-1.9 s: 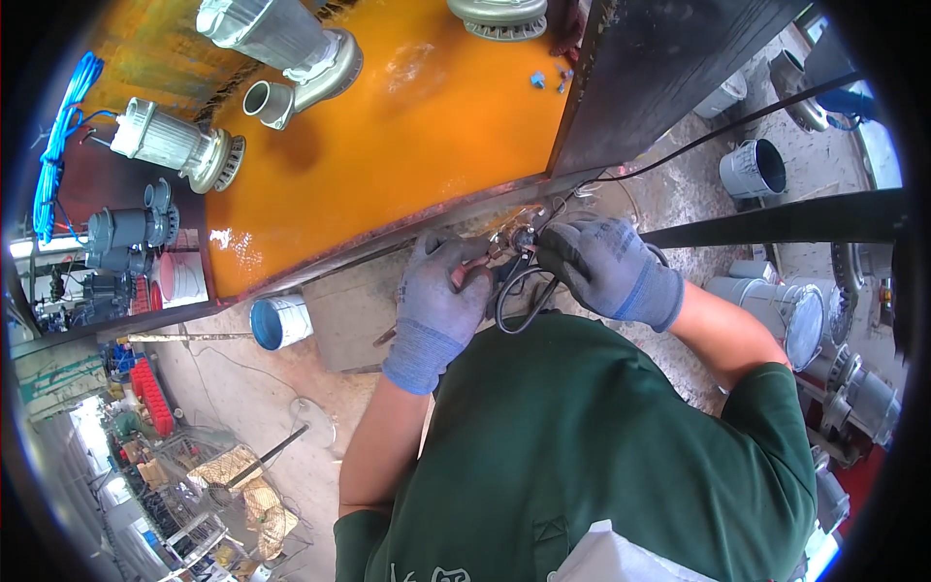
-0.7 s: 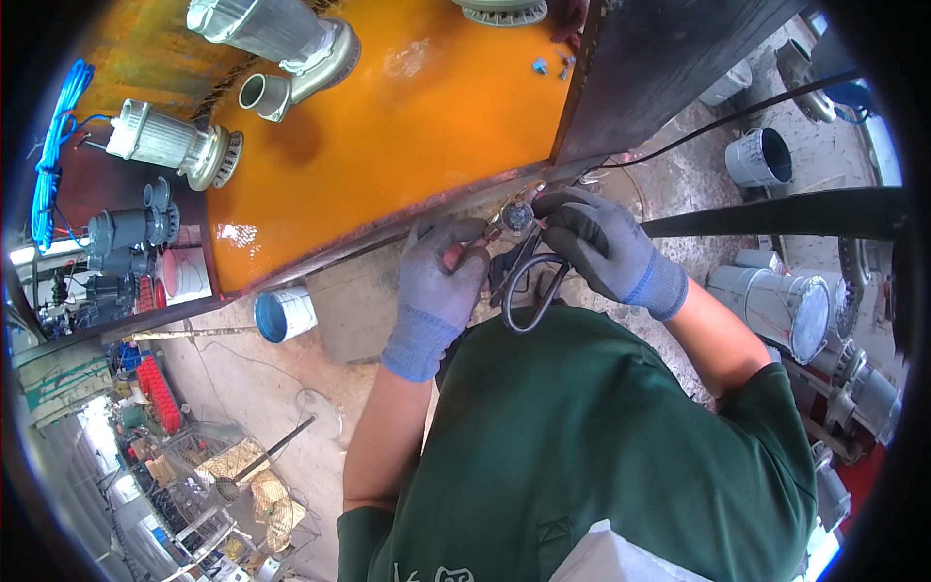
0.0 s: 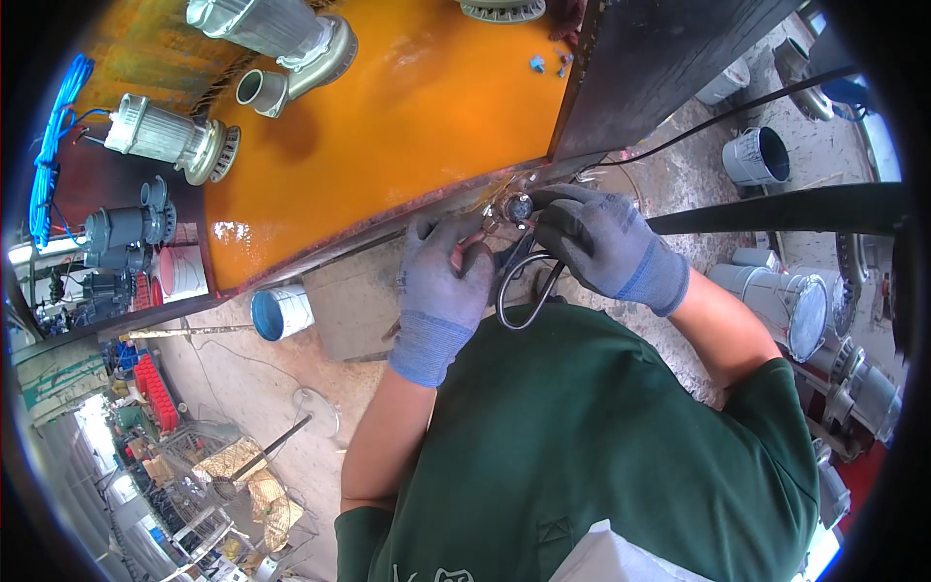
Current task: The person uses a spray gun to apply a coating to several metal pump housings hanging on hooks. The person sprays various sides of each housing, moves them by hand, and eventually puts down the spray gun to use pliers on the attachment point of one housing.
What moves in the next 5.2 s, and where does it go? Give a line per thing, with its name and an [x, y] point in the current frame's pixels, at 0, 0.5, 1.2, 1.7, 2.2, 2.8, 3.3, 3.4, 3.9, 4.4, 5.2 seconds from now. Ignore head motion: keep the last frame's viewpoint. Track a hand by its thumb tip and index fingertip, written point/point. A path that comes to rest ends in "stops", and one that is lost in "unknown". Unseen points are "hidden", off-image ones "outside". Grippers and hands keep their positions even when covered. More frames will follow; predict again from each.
metal spray gun: [512, 211] [506, 216] [505, 206] [505, 186] [505, 185] [502, 188] [505, 189] [506, 189] [506, 192] [504, 193] [506, 173]
dark looped metal hook tool: [556, 272] [556, 274] [540, 265] [550, 246] [548, 253] [557, 258] [554, 264] [559, 262] [553, 266] [547, 263] [567, 244]
left hand: [477, 251]/[477, 227] [471, 253]/[473, 228] [477, 251]/[474, 226] [473, 231]/[473, 208] [471, 231]/[469, 204] [468, 233]/[470, 212] [466, 238]/[468, 211] [468, 238]/[471, 211] [473, 236]/[474, 215] [475, 241]/[474, 220] [478, 224]/[477, 202]
right hand: [547, 241]/[540, 220] [545, 244]/[539, 228] [531, 228]/[529, 219] [535, 200]/[516, 195] [534, 214]/[525, 209] [546, 206]/[537, 211] [537, 220]/[526, 225] [543, 207]/[526, 218] [536, 221]/[527, 221] [531, 222]/[522, 226] [538, 191]/[521, 204]

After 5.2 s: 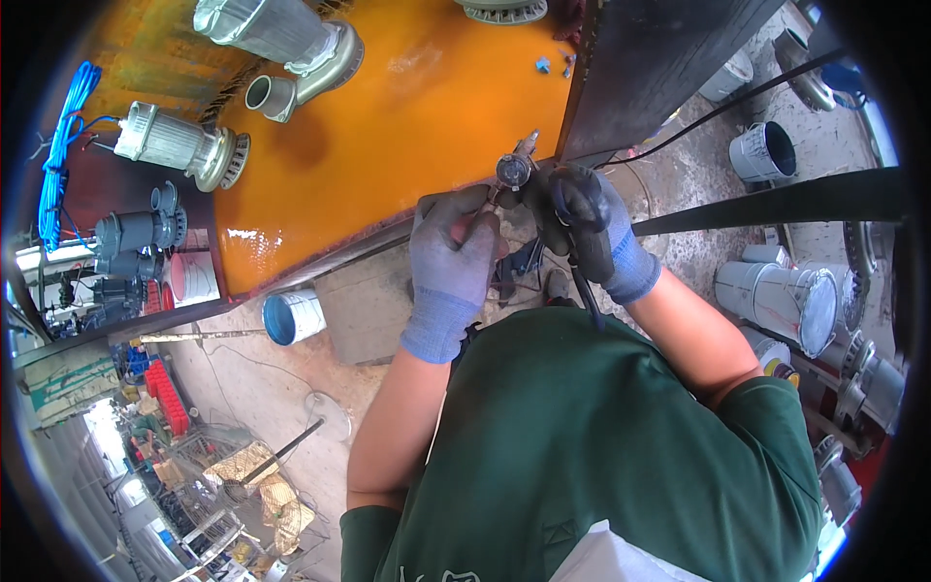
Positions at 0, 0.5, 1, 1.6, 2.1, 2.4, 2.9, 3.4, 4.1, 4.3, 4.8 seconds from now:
metal spray gun: [512, 172] [512, 175] [516, 175] [522, 170] [524, 169] [527, 165] [528, 163] [533, 174] [534, 168] stops
dark looped metal hook tool: [573, 240] [559, 248] [592, 244] [593, 248] [572, 247] [593, 251] [583, 248] [614, 259] [598, 263] [589, 263] [603, 260]
left hand: [486, 223]/[484, 201] [480, 223]/[480, 199] [485, 222]/[488, 201] [487, 219]/[489, 193] [491, 217]/[492, 190] stops
right hand: [544, 188]/[527, 202] [536, 200]/[526, 210] [547, 194]/[530, 196] [551, 196]/[535, 201] [548, 191]/[538, 209] [557, 188]/[538, 201] [554, 190]/[547, 208] [569, 198]/[548, 214] [567, 201]/[553, 219] [560, 202]/[544, 217] [565, 188]/[552, 214]

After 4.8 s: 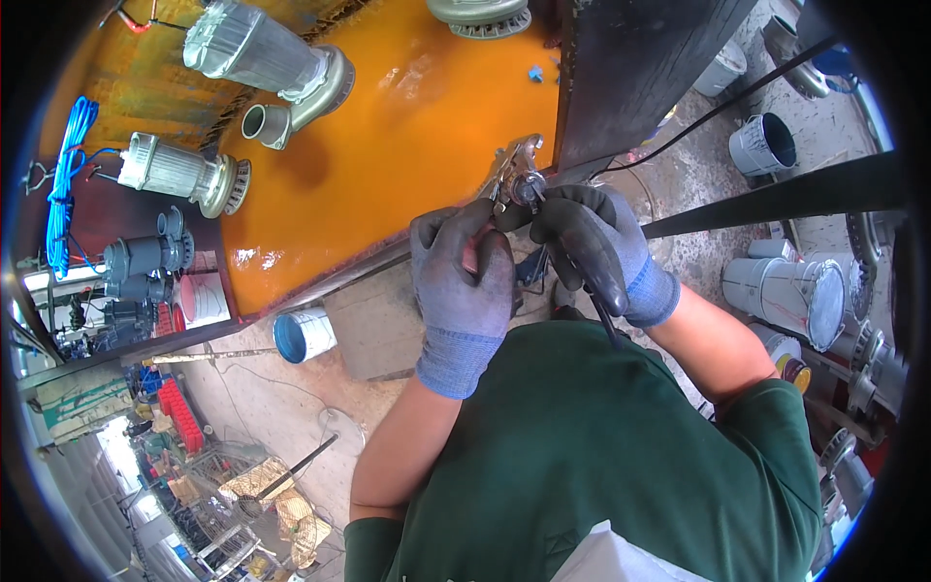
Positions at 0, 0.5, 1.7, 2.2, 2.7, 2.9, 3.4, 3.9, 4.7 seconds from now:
metal spray gun: [519, 182] [517, 181] [512, 199] [513, 206] [507, 209] [488, 211] [457, 236] [446, 240] [464, 215]
dark looped metal hook tool: [591, 276] [586, 278] [553, 266] [557, 266] [558, 257] [550, 224] [589, 116] [619, 125] [566, 225]
left hand: [492, 242]/[485, 213] [490, 234]/[490, 212] [478, 245]/[480, 219] [477, 247]/[482, 223] [467, 246]/[474, 218] [455, 249]/[459, 225] [439, 271]/[440, 249] [429, 280]/[430, 258] [448, 258]/[444, 236]
right hand: [549, 207]/[537, 233] [553, 212]/[542, 225] [548, 232]/[544, 214] [552, 230]/[548, 212] [556, 229]/[548, 208] [552, 186]/[550, 182] [569, 68]/[567, 90] [609, 77]/[601, 92] [569, 202]/[575, 188]

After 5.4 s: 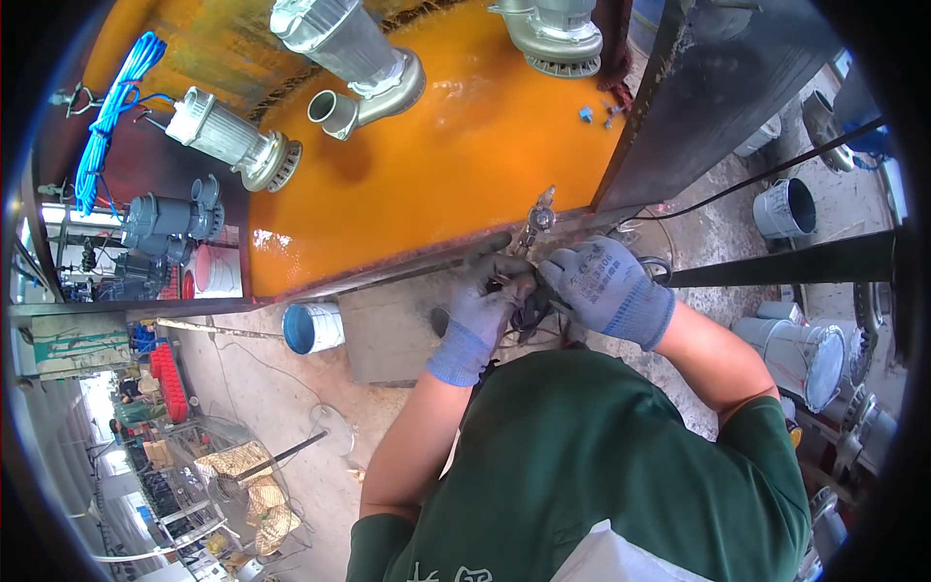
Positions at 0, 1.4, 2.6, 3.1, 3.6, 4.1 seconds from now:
metal spray gun: [538, 221] [546, 239] [557, 237] [558, 226] stops
dark looped metal hook tool: [652, 269] [581, 311] [588, 310] [588, 300] [581, 306] [588, 303]
left hand: [534, 289]/[526, 270] [524, 282]/[519, 270] [539, 284]/[531, 273] [553, 276]/[530, 270] [536, 277]/[529, 267] [547, 278]/[534, 267]
right hand: [558, 297]/[548, 268] [581, 277]/[576, 251] [584, 266]/[572, 263] [584, 251]/[568, 257] [578, 261]/[567, 261] [585, 252]/[569, 256]

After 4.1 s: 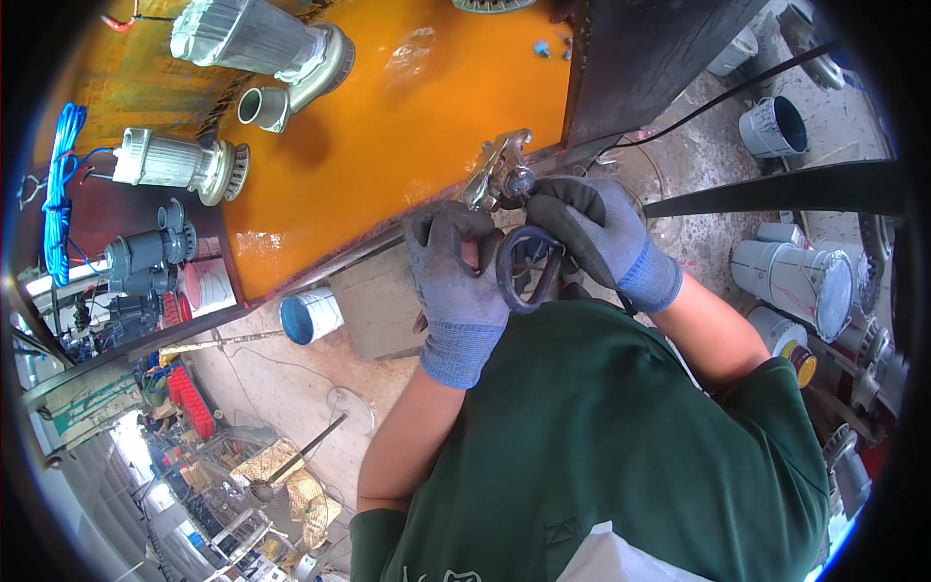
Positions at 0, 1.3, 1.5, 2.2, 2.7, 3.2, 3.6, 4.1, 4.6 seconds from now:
metal spray gun: [505, 175] [501, 161] [498, 162] [503, 164] [509, 159] [509, 157] [527, 170] [537, 183] [537, 180]
dark looped metal hook tool: [551, 260] [551, 254] [541, 258] [539, 257] [544, 239] [556, 237] [577, 226] [580, 233] [575, 222]
left hand: [501, 239]/[484, 230] [486, 228]/[476, 220] [507, 228]/[482, 214] [505, 229]/[495, 226] [500, 221]/[487, 210] [485, 220]/[476, 210] [493, 225]/[487, 213] stops
right hand: [537, 204]/[523, 210] [541, 195]/[519, 198] [531, 194]/[510, 203] [525, 202]/[516, 212] [525, 185]/[514, 196] [540, 184]/[540, 181] [556, 179]/[558, 166] [561, 189]/[567, 178] [570, 187]/[564, 161]

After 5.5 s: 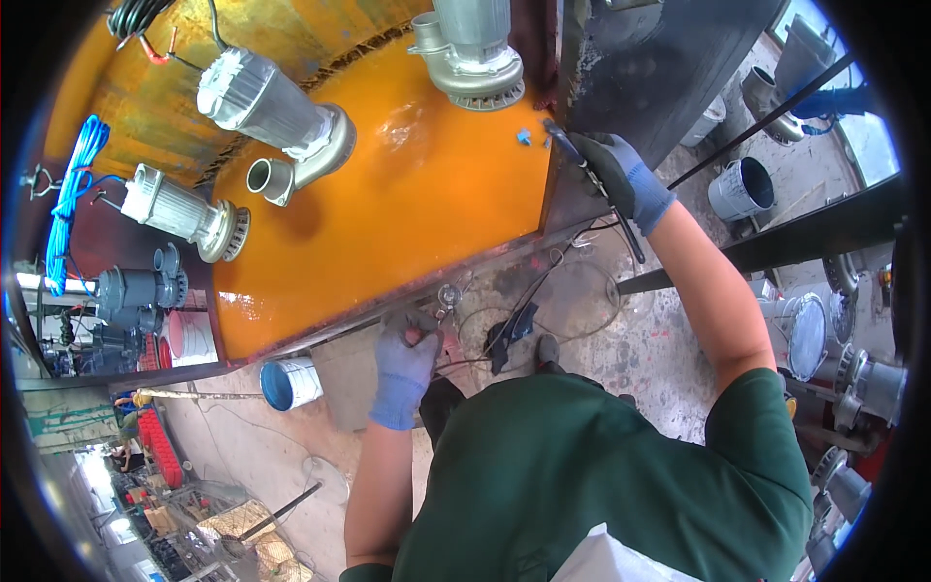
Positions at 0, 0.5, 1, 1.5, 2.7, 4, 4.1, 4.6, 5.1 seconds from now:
metal spray gun: [447, 298] [448, 281] [476, 275] [483, 284] [479, 295] [485, 289] [486, 289] [467, 303] [464, 306]
dark looped metal hook tool: [598, 188] [630, 227] [520, 333] [522, 340] [525, 348] [536, 343] [534, 346] [577, 198] [620, 197]
left hand: [433, 337]/[429, 330] [443, 317]/[439, 318] [459, 323]/[455, 311] [459, 332]/[456, 320] [447, 340]/[450, 330] [452, 335]/[453, 326] [452, 334]/[452, 324] [445, 345]/[448, 336] [444, 348]/[442, 336]
right hand: [569, 137]/[566, 158] [624, 194]/[615, 194] [522, 308]/[520, 293] [518, 308]/[510, 291] [513, 314]/[510, 301] [523, 309]/[512, 294] [523, 305]/[512, 290] [560, 144]/[553, 168] [611, 158]/[609, 174]

